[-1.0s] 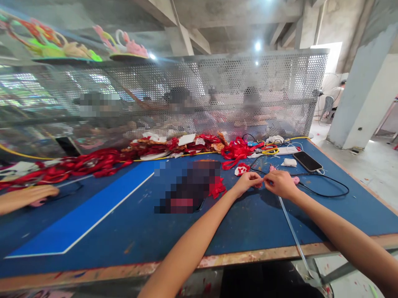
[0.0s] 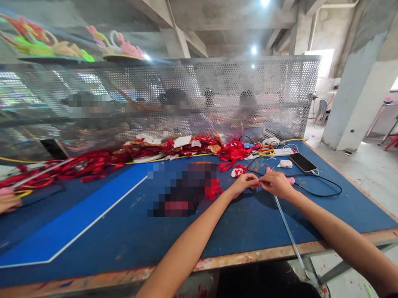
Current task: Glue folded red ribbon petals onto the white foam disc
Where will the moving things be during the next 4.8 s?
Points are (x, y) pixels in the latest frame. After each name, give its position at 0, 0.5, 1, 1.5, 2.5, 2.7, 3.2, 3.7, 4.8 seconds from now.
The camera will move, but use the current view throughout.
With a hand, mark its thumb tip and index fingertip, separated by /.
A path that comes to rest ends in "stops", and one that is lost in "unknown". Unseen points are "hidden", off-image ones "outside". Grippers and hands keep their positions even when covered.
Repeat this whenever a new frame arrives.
left hand: (261, 181)/(258, 184) (261, 184)/(261, 182) (262, 184)/(262, 182) (262, 183)/(262, 182) (261, 179)/(261, 178) (262, 180)/(263, 178) (262, 179)/(262, 181) (262, 177)/(260, 181) (220, 177)/(216, 174)
right hand: (261, 182)/(258, 185) (260, 183)/(261, 186) (262, 182)/(262, 187) (263, 182)/(263, 186) (264, 179)/(264, 184) (264, 178)/(263, 182) (263, 178)/(265, 182) (259, 177)/(259, 179) (273, 181)/(272, 175)

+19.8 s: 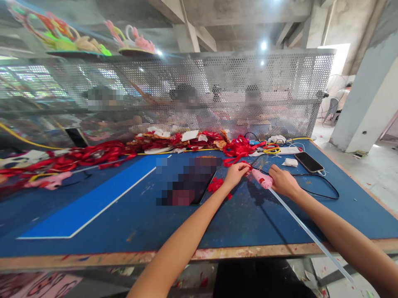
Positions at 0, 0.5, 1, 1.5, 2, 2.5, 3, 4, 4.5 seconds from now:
red ribbon petal: hidden (249, 167) (253, 169) (257, 170) (261, 176) (263, 172) (262, 173) (262, 180) (264, 177)
right hand: (267, 181)/(269, 179) (268, 180)/(271, 176) (269, 183)/(269, 178) (263, 176)/(261, 171) (264, 178)/(261, 180) (265, 174)/(266, 174) (264, 174)/(269, 167) (263, 180)/(265, 181) (265, 176)/(268, 181)

